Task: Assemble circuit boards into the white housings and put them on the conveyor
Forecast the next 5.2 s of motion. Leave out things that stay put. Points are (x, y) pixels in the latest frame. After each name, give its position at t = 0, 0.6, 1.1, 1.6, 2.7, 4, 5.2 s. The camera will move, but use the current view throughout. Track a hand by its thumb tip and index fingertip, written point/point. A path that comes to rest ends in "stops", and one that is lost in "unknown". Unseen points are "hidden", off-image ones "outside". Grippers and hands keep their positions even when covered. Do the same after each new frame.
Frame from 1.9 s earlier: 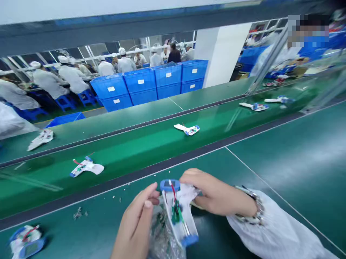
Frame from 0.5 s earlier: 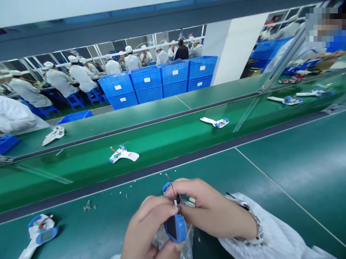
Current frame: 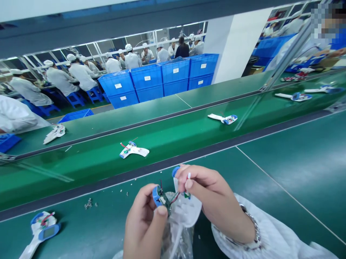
white housing with blue display and circuit board: (180, 207) (174, 209) (175, 209) (177, 211) (204, 122) stops
white housing with blue display and circuit board: (134, 150) (134, 150) (134, 150) (134, 150) (178, 135) (205, 222) (178, 209)
left hand: (164, 198)/(160, 186) (174, 213)/(169, 192) (180, 216)/(177, 190) (178, 215)/(172, 197) (187, 227)/(189, 205) (200, 236)/(190, 204) (164, 195)/(154, 179)
right hand: (182, 178)/(181, 189) (178, 206)/(193, 222) (184, 206)/(203, 216) (186, 209)/(201, 217) (185, 138)/(186, 135) outside/(179, 242) (176, 180)/(183, 197)

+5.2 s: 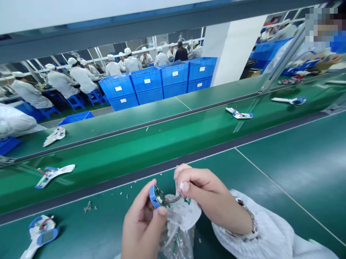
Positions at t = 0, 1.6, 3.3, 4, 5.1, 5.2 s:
white housing with blue display and circuit board: (177, 211) (175, 209) (235, 125) stops
white housing with blue display and circuit board: (53, 175) (53, 175) (154, 234) (159, 227) (149, 221) (149, 223)
left hand: (164, 198)/(154, 181) (171, 212)/(159, 192) (125, 204)/(127, 230) (128, 223)/(143, 201) (129, 213)/(130, 194) (130, 214)/(131, 194)
right hand: (176, 182)/(183, 199) (177, 207)/(188, 220) (179, 199)/(172, 205) unknown

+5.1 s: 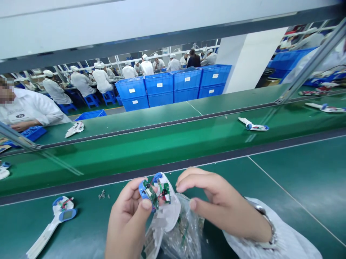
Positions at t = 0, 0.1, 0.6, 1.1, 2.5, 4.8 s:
white housing with blue display and circuit board: (162, 209) (165, 208) (169, 203) (175, 200) (174, 205) (218, 133)
white housing with blue display and circuit board: (58, 218) (58, 218) (58, 218) (58, 218) (58, 218) (78, 205)
left hand: (151, 194)/(149, 180) (152, 193)/(150, 180) (155, 194)/(156, 181) (168, 202)/(161, 183) (167, 200)/(157, 184) (76, 223)/(68, 227)
right hand: (184, 199)/(175, 194) (176, 206)/(164, 202) (171, 187)/(171, 204) (172, 198)/(184, 212) (173, 197)/(176, 214) (205, 174)/(203, 176)

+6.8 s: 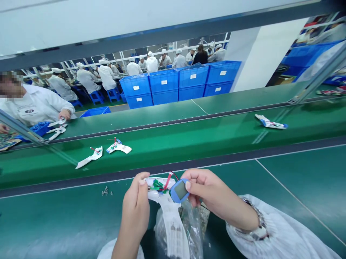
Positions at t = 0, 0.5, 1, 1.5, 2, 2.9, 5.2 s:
white housing with blue display and circuit board: (169, 201) (176, 207) (172, 206) hidden (174, 205) (179, 201) (267, 118)
white housing with blue display and circuit board: (119, 147) (119, 147) (119, 147) (119, 147) (119, 147) (119, 147) (200, 132)
white housing with circuit board: (91, 157) (91, 157) (91, 157) (91, 157) (91, 157) (91, 157) (191, 133)
left hand: (143, 177)/(147, 176) (173, 200)/(176, 186) (165, 213)/(166, 193) (154, 200)/(158, 185) (158, 199)/(162, 187) (173, 207)/(164, 181) (186, 145)/(181, 140)
right hand: (178, 184)/(182, 189) (177, 189)/(180, 197) (176, 195)/(170, 191) (172, 202)/(165, 201) (173, 213)/(162, 218) (177, 197)/(186, 218) (207, 135)/(210, 133)

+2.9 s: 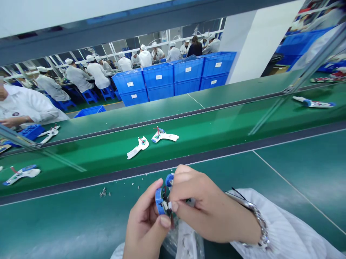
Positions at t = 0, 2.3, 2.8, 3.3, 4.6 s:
white housing with blue display and circuit board: (164, 136) (198, 125) (205, 168) (193, 198) (174, 204)
white housing with circuit board: (139, 147) (187, 129) (26, 236) stops
left hand: (171, 209)/(162, 181) (184, 141)/(179, 136) unknown
right hand: (175, 197)/(186, 219) (205, 129)/(207, 127) (220, 173)/(210, 163) (205, 221)/(190, 204) (196, 212)/(187, 210)

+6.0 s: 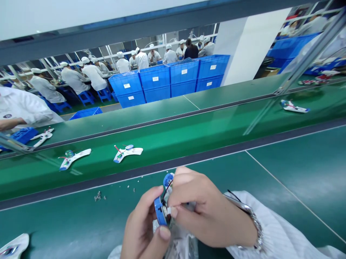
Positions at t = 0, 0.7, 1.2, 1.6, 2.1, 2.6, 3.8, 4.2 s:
white housing with blue display and circuit board: (170, 211) (168, 218) (192, 135) (219, 124) stops
white housing with blue display and circuit board: (128, 153) (128, 153) (128, 153) (154, 145) (177, 166) (179, 198) (161, 215) (158, 214)
right hand: (174, 203)/(184, 225) (178, 214)/(199, 227) (200, 130)/(200, 134) (160, 147)/(161, 143) (173, 184)/(173, 189) (186, 202)/(193, 243) (167, 205)/(181, 217) (168, 209)/(172, 218)

